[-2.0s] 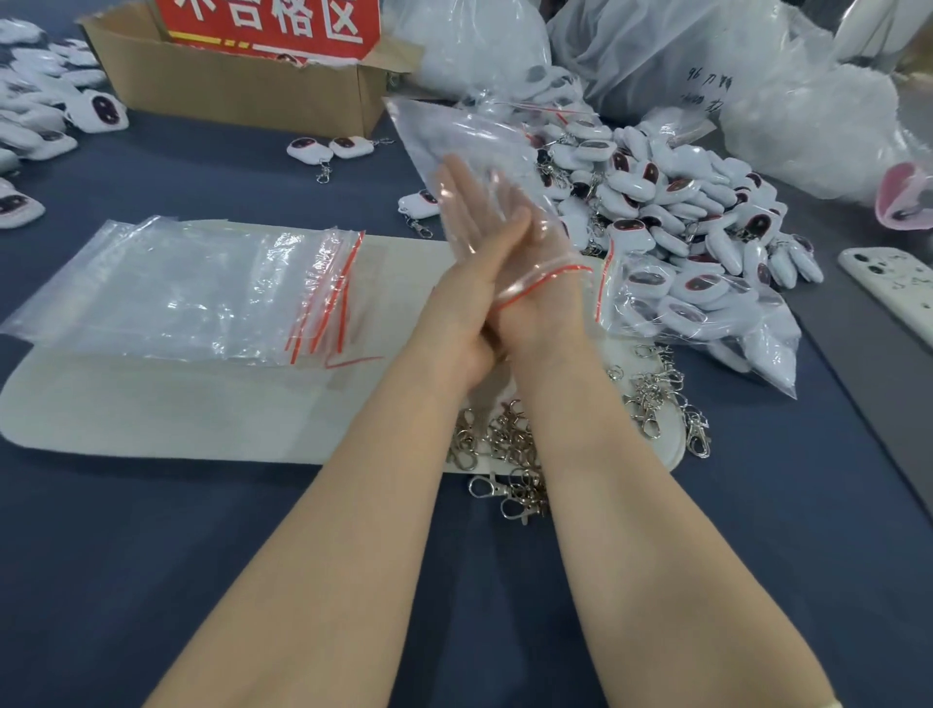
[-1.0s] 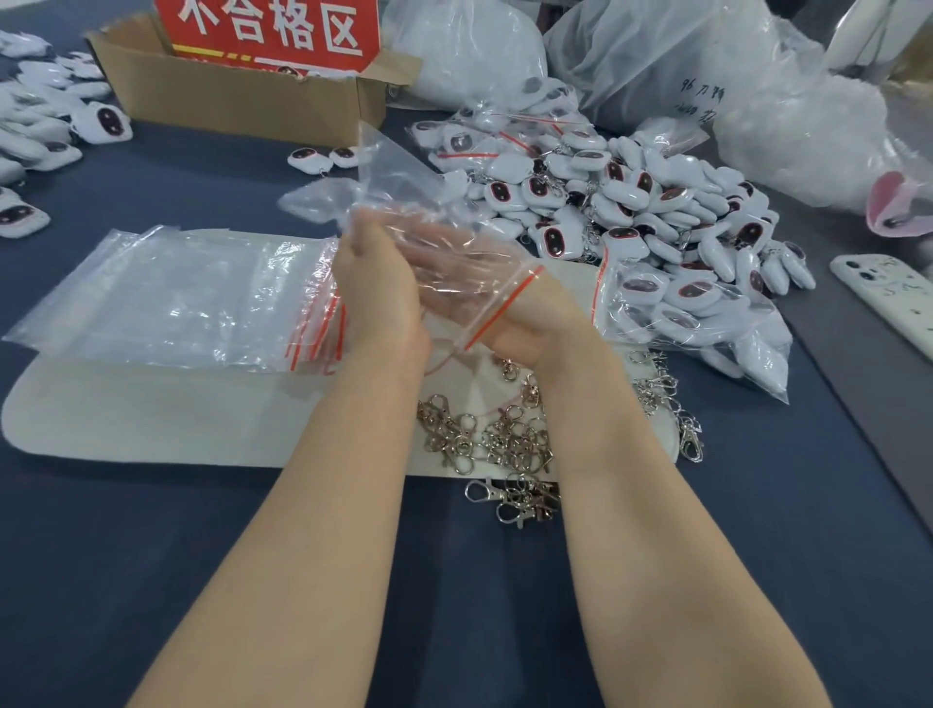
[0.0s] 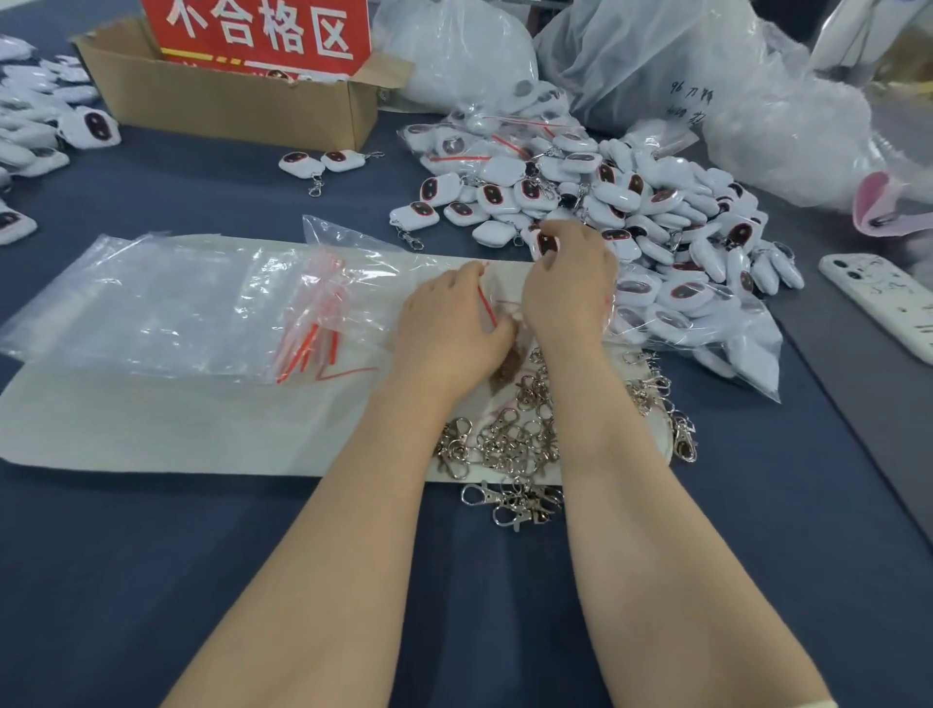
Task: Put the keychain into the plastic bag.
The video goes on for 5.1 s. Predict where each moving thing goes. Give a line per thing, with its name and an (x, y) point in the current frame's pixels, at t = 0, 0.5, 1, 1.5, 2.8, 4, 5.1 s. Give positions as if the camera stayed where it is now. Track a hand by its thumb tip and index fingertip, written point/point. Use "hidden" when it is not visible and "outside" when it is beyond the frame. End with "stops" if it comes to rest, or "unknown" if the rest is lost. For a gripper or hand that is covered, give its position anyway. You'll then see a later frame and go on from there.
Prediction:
white keychain fob with metal clasp: (545, 244) (553, 240) (558, 223) (545, 236) (517, 242) (505, 242) (500, 244)
left hand: (505, 304)/(479, 256) (502, 310)/(481, 258) (515, 286)/(493, 267) (503, 296)/(488, 279) (504, 297)/(494, 282) stops
right hand: (559, 259)/(550, 222) (519, 267)/(525, 240) (537, 225)/(561, 217) (518, 242)/(520, 214) (501, 234)/(500, 230) (502, 231)/(487, 227) (499, 234)/(483, 231)

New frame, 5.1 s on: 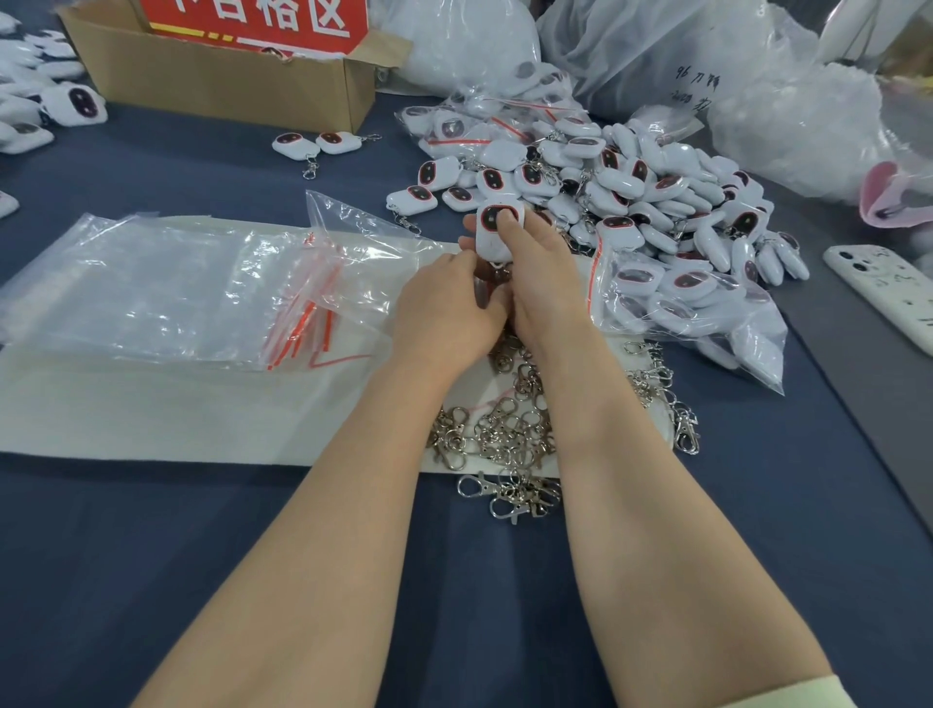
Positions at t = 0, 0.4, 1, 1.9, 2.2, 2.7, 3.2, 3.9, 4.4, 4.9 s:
clear zip bag with red seal: (386, 263) (385, 262) (385, 263) (385, 263) (384, 262) (384, 262) (384, 263) (379, 268) (368, 264) (363, 263)
white keychain fob with metal clasp: (499, 231) (498, 229) (504, 232) (494, 233) (498, 233) (490, 232) (493, 231) (534, 193) (470, 222) (470, 231)
left hand: (505, 283)/(491, 275) (505, 281)/(490, 275) (502, 281)/(487, 277) (505, 281)/(486, 282) (503, 282)/(487, 281) (505, 279)/(483, 280) (501, 279)/(482, 277) (487, 280)/(464, 268) (466, 263)/(461, 277) (444, 231)/(448, 238)
right hand: (497, 219)/(481, 215) (486, 236)/(475, 216) (487, 218)/(483, 217) (500, 215)/(474, 215) (480, 221)/(478, 220) (491, 222)/(471, 216) (482, 245)/(472, 220) (518, 204)/(524, 188) (461, 219)/(474, 216) (463, 246)/(490, 237)

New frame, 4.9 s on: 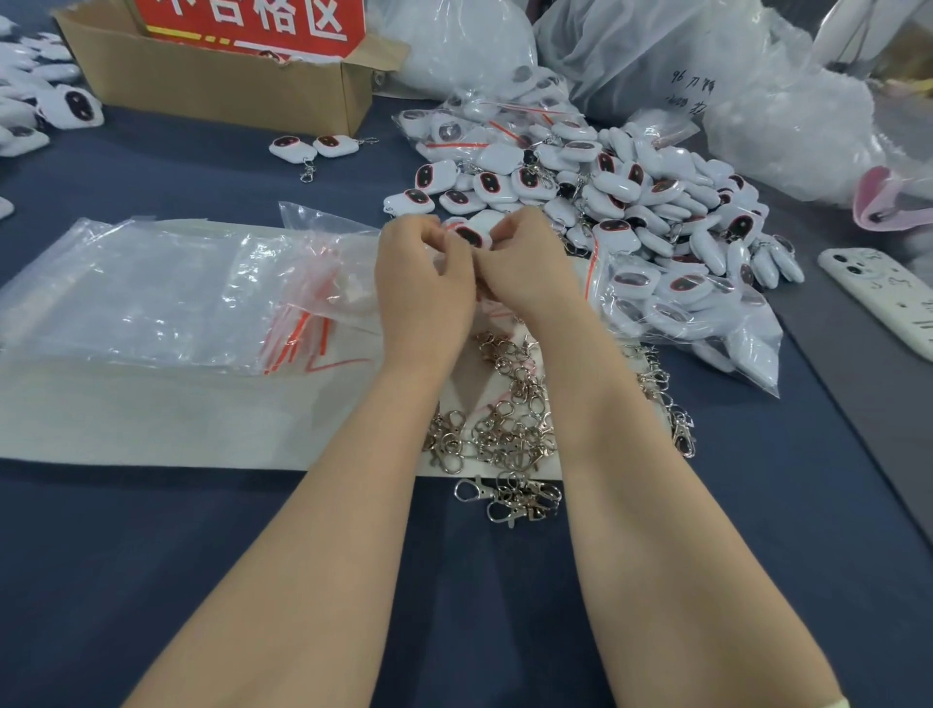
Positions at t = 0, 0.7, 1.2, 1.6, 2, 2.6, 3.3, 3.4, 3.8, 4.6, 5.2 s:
clear zip bag with red seal: (360, 267) (396, 264) stops
white keychain fob with metal clasp: (615, 236) (581, 242) (558, 245) (541, 246) (533, 228) (530, 228) (521, 228) (523, 233) (515, 230) (506, 228) (510, 236)
left hand: (441, 234)/(445, 242) (492, 259)/(477, 256) (492, 263)/(478, 264) (492, 266)/(479, 265) (490, 265)/(480, 273) stops
right hand: (460, 249)/(487, 240) (571, 246)/(593, 209) (552, 255)/(560, 225) (546, 255)/(561, 230) (521, 228)/(513, 222) (516, 214)/(513, 220) (514, 209)/(503, 216) (508, 215)/(503, 216) (506, 213)/(495, 217) (496, 237)/(482, 216) (494, 216)/(489, 220)

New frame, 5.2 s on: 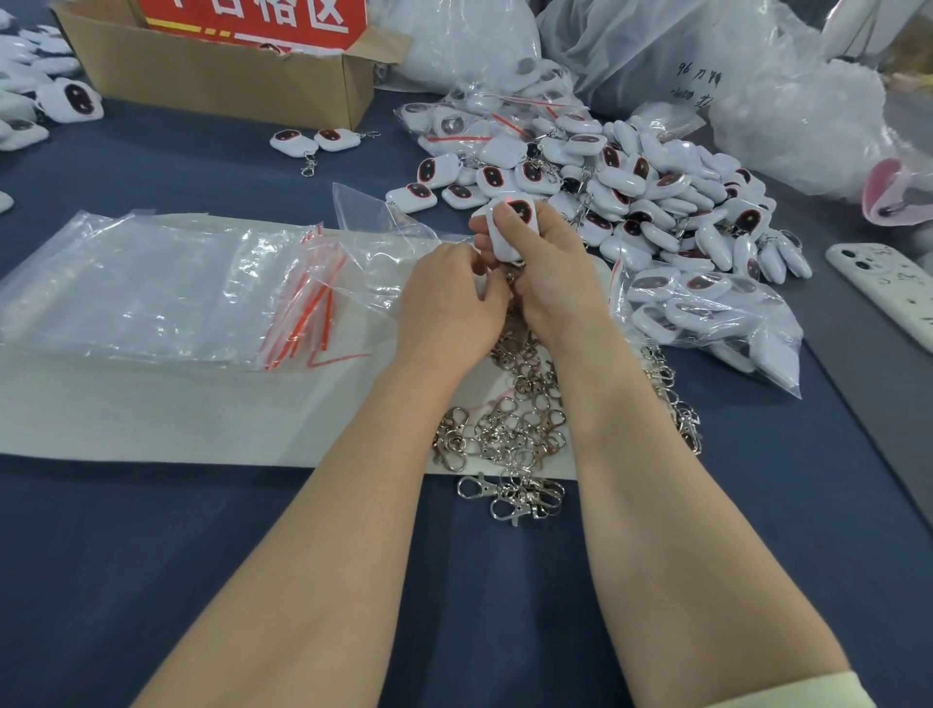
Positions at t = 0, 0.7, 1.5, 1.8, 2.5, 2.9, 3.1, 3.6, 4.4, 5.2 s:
white keychain fob with metal clasp: (513, 229) (506, 228) (503, 228) (521, 211) (517, 219) (538, 220) (527, 225) (520, 218) (505, 218) (491, 209)
left hand: (496, 261)/(483, 272) (493, 262)/(486, 276) (493, 264)/(482, 283) (492, 259)/(483, 275) (487, 263)/(480, 264) (491, 261)/(481, 267) (493, 260)/(483, 266) (492, 260)/(480, 273) (491, 265)/(480, 291) (468, 259)/(477, 273)
right hand: (497, 210)/(492, 213) (506, 211)/(486, 217) (502, 215)/(479, 218) (523, 200)/(504, 197) (489, 219)/(531, 191) (553, 201)/(515, 206) (512, 205)/(506, 209) (496, 210)/(497, 206) (495, 239)/(479, 207) (482, 199)/(491, 197)

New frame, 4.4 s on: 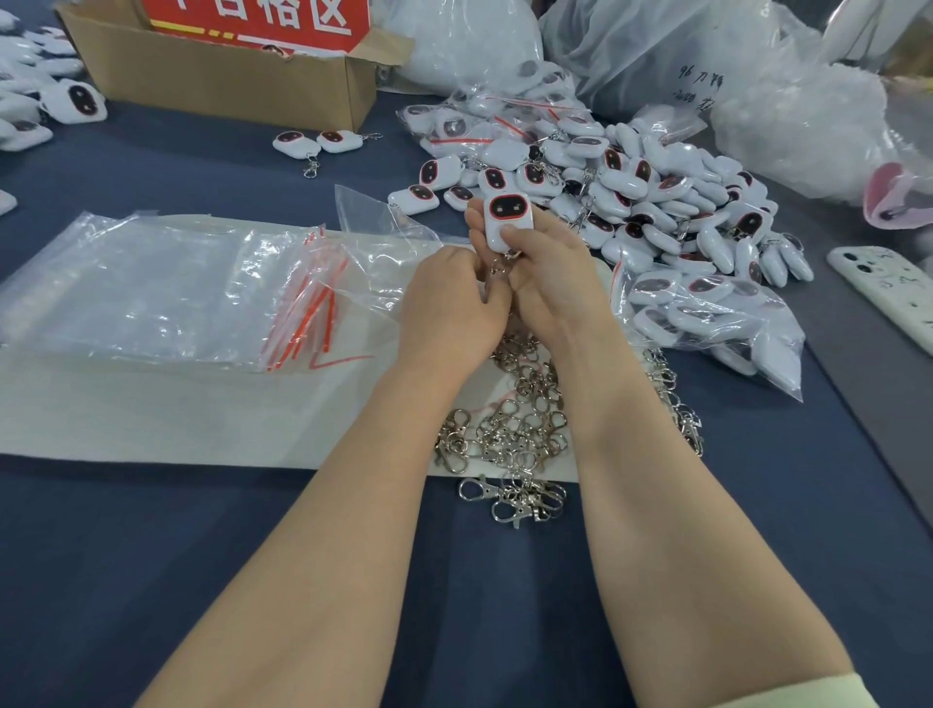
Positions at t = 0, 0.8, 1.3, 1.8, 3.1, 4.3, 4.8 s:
clear zip bag with red seal: (397, 260) (387, 259) (390, 261) (373, 256) (409, 250) (423, 260) (422, 261)
white keychain fob with metal clasp: (507, 220) (494, 212) (525, 227) (489, 224) hidden (431, 241) (431, 242)
left hand: (494, 267)/(482, 293) (471, 261)/(479, 275) (493, 276)/(486, 287) (443, 218)/(442, 221) (499, 230)/(494, 234) (514, 286)/(500, 284) (513, 283)/(498, 281)
right hand: (497, 241)/(482, 209) (484, 201)/(494, 199) (520, 213)/(525, 216) (470, 218)/(493, 232) (508, 250)/(484, 252) (554, 251)/(620, 250) (548, 253)/(606, 248)

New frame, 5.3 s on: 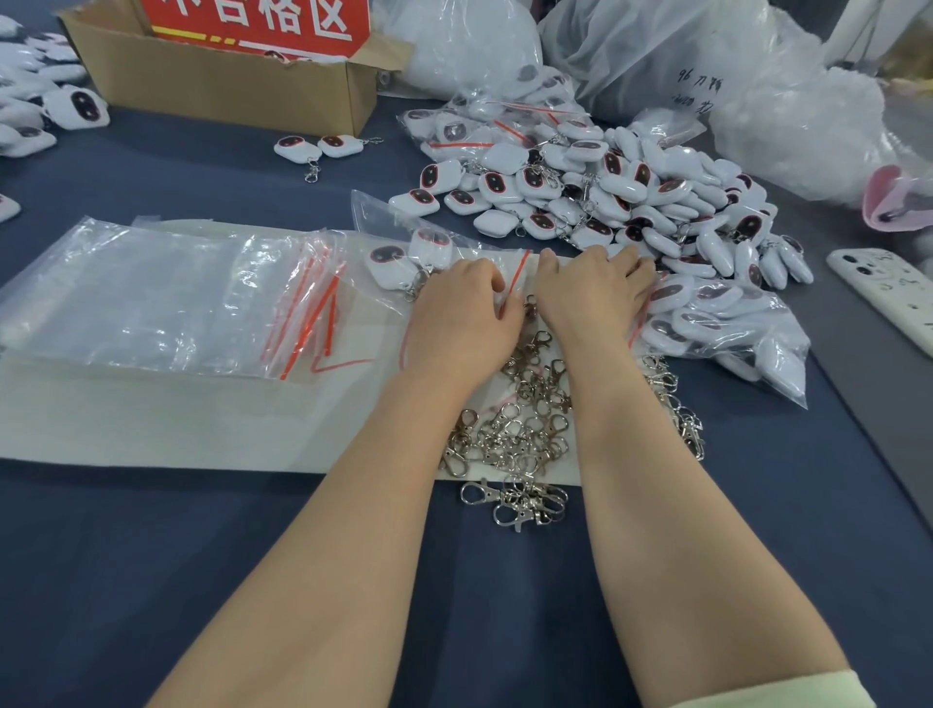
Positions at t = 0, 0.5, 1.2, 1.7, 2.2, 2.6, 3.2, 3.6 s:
white keychain fob with metal clasp: hidden hidden (608, 237) (600, 182) (549, 234) (535, 229) (518, 230) (512, 227)
right hand: (555, 252)/(605, 256) (560, 260)/(602, 255) (559, 264)/(592, 241) (582, 189)/(587, 188) (531, 228)/(534, 226) (516, 222)/(520, 216) (496, 218)/(495, 222) (510, 217)/(490, 212)

